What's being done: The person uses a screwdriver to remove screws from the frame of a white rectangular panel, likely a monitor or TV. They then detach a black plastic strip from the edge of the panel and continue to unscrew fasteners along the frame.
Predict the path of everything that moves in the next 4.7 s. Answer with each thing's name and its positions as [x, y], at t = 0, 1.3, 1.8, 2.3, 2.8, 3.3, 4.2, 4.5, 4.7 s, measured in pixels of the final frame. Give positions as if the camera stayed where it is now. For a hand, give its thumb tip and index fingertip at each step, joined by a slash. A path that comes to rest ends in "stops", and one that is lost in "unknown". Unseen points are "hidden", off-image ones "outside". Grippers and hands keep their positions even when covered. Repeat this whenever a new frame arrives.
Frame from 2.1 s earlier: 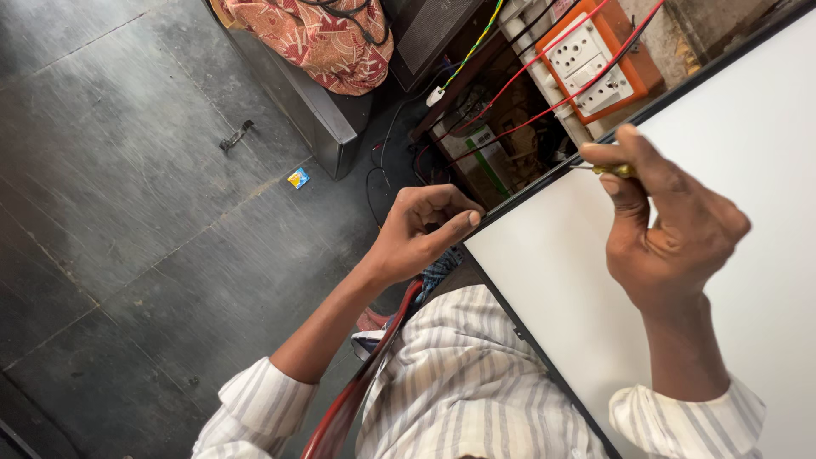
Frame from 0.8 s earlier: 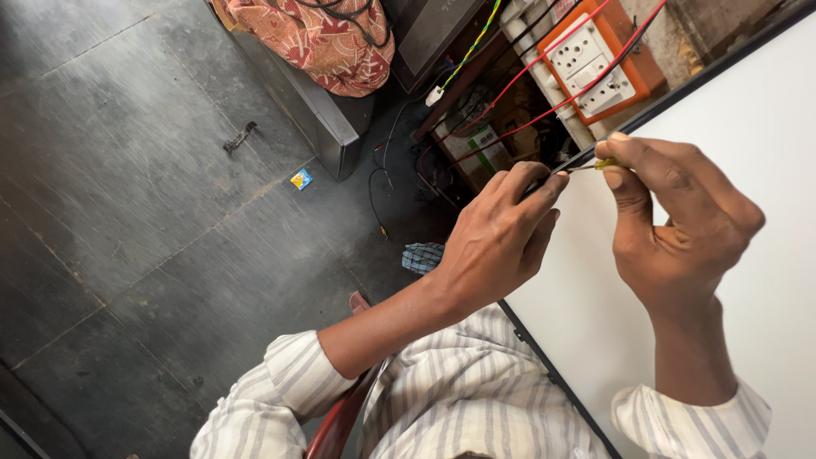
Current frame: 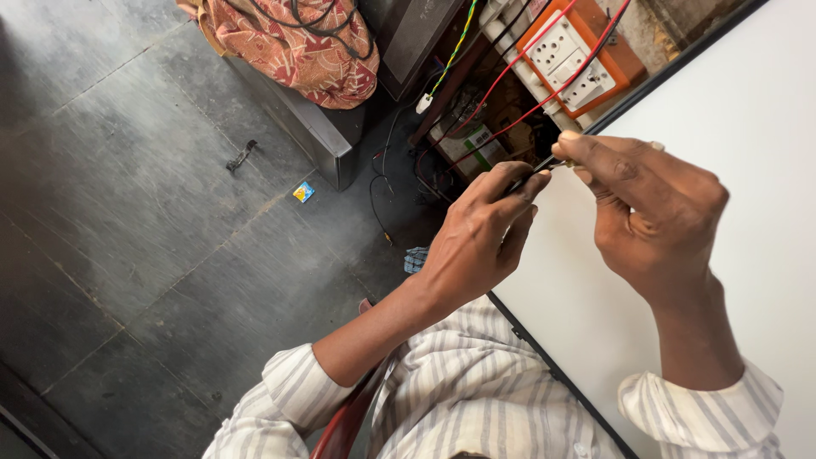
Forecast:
small yellow-handled screwdriver: [576, 162] [574, 166] [610, 171] [659, 207] [630, 233] [493, 240] hidden hidden hidden
left hand: [532, 210]/[550, 174] [538, 208]/[550, 172] [547, 184]/[551, 170] [568, 161]/[581, 136] [484, 124]/[477, 124] [444, 235]/[469, 235] [467, 243]/[475, 237] stops
right hand: [575, 164]/[567, 139] [585, 172]/[579, 146] [614, 172]/[615, 161] [677, 218]/[701, 202] [635, 230]/[658, 219] [491, 243]/[497, 231] [463, 260]/[465, 239] [469, 257]/[455, 246] [469, 255]/[445, 232]

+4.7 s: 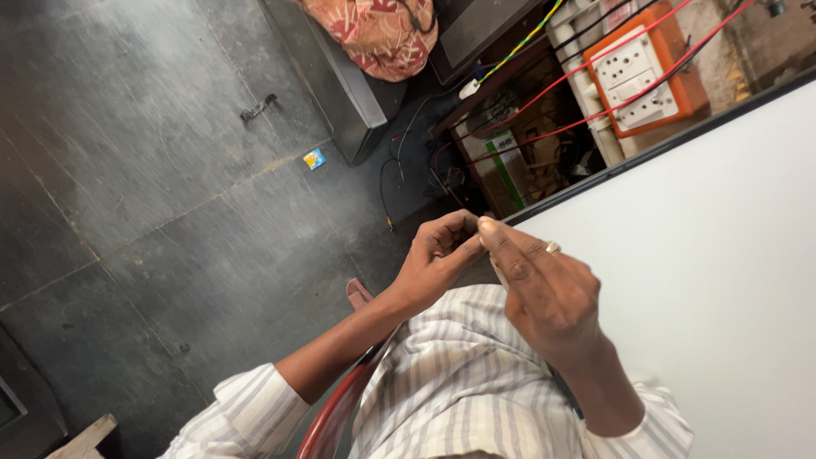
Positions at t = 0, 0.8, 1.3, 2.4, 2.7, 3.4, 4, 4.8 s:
small yellow-handled screwdriver: hidden hidden hidden hidden hidden [524, 234] [572, 251] outside
left hand: [486, 236]/[492, 236] [504, 261]/[505, 235] [517, 264]/[501, 277] [521, 260]/[502, 281] [497, 241]/[478, 230] [502, 239]/[490, 222] [500, 242]/[499, 232] [596, 145]/[595, 136]
right hand: [497, 250]/[485, 221] [510, 233]/[515, 212] [506, 243]/[500, 230] [523, 228]/[505, 211] [505, 243]/[502, 217] [537, 235]/[529, 215] [582, 248]/[602, 244] outside

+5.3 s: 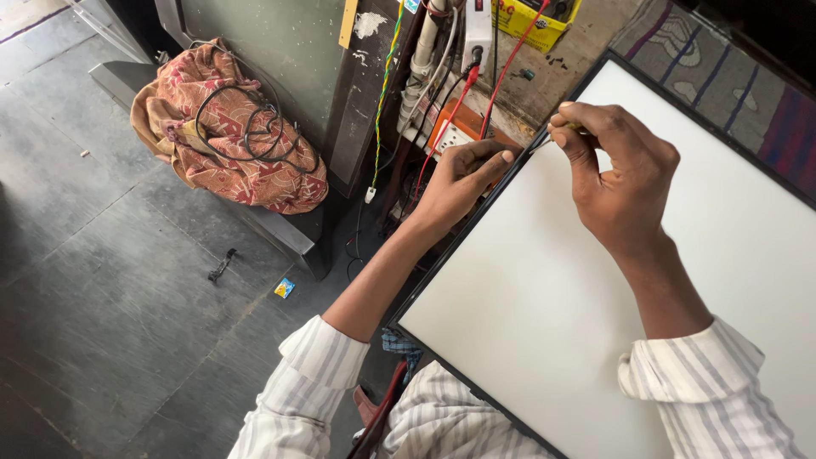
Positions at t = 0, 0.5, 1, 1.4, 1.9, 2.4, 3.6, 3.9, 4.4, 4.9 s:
small yellow-handled screwdriver: [561, 130] [550, 131] [551, 127] [551, 124] [551, 120] [545, 131] [615, 100] [634, 92] [632, 37] [629, 36]
left hand: [510, 157]/[518, 159] [515, 157]/[520, 159] [511, 156]/[520, 156] [528, 150]/[535, 133] [538, 145]/[535, 136] [542, 146]/[532, 135] [516, 156]/[515, 150] [517, 158]/[507, 152] [490, 159]/[503, 147] [490, 163]/[500, 147]
right hand: [554, 124]/[564, 113] [538, 129]/[552, 111] [546, 133]/[531, 98] [536, 140]/[533, 105] [528, 147]/[528, 115] [528, 140]/[529, 110] [544, 149]/[530, 133] [641, 73]/[638, 74] [643, 22]/[650, 15] [642, 11]/[641, 22]

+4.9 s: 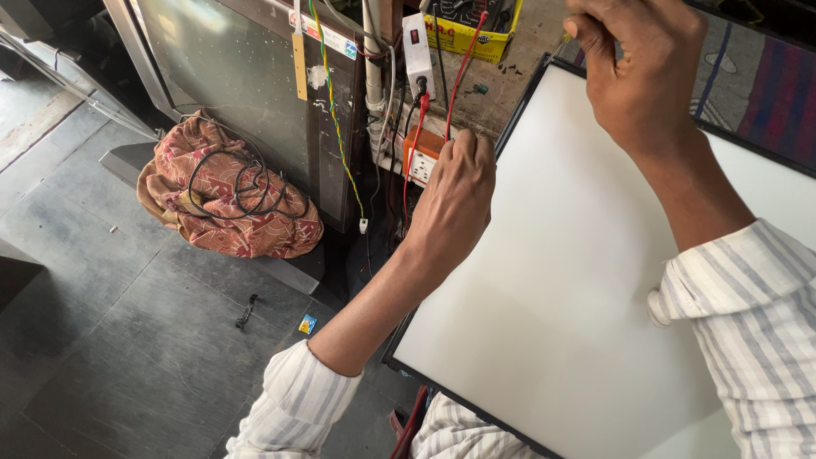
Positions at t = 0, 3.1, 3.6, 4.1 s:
left hand: [468, 178]/[475, 162] [526, 65]/[531, 59] [521, 69]/[526, 51] [500, 61]/[519, 43]

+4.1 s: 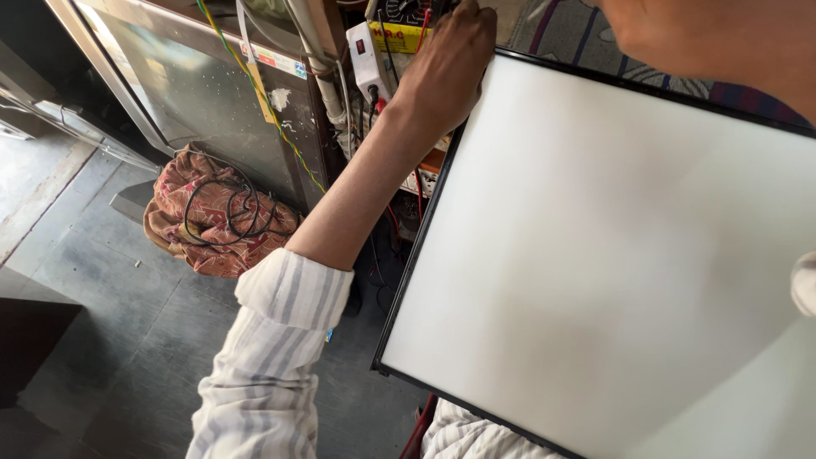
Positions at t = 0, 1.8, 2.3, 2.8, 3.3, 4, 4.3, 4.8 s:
small yellow-handled screwdriver: hidden hidden [634, 41] [648, 47] [612, 135] [558, 266] [552, 283] [576, 221]
long black plastic edge strip: [437, 191] [437, 191] [437, 191] [437, 191] [437, 191] [430, 221] [428, 207] [428, 211]
left hand: [462, 52]/[479, 31] [476, 3]/outside [497, 58]/[487, 52] [509, 40]/[520, 46] [500, 47]/[513, 36] [409, 312]/[388, 317] [396, 309]/[386, 315] [412, 266]/[400, 257]

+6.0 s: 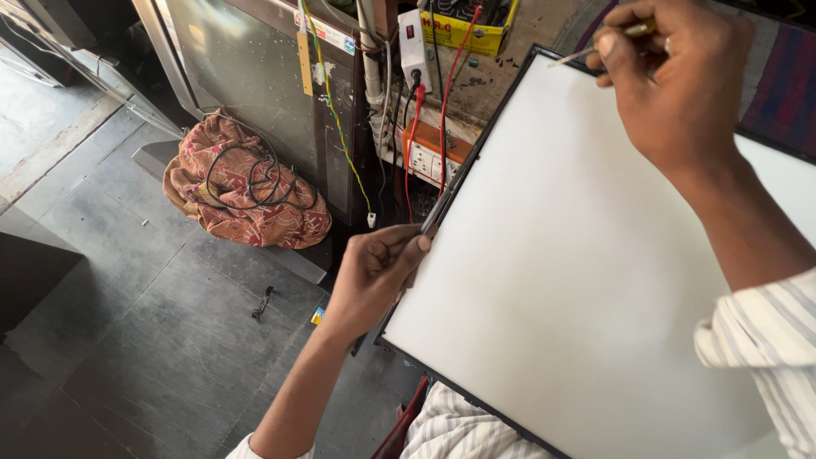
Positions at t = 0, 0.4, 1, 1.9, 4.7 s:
small yellow-handled screwdriver: [607, 42] [612, 66] [569, 152] [672, 176] hidden
long black plastic edge strip: [451, 194] [461, 189] [451, 228] [473, 54] hidden
left hand: [432, 241]/[438, 233] [447, 258]/[439, 233] [452, 262]/[455, 250] [467, 92]/[463, 85] [372, 189]/[372, 178]
right hand: [617, 31]/[610, 40] [614, 32]/[600, 33] [511, 93]/[517, 107] [623, 96]/[608, 119] outside

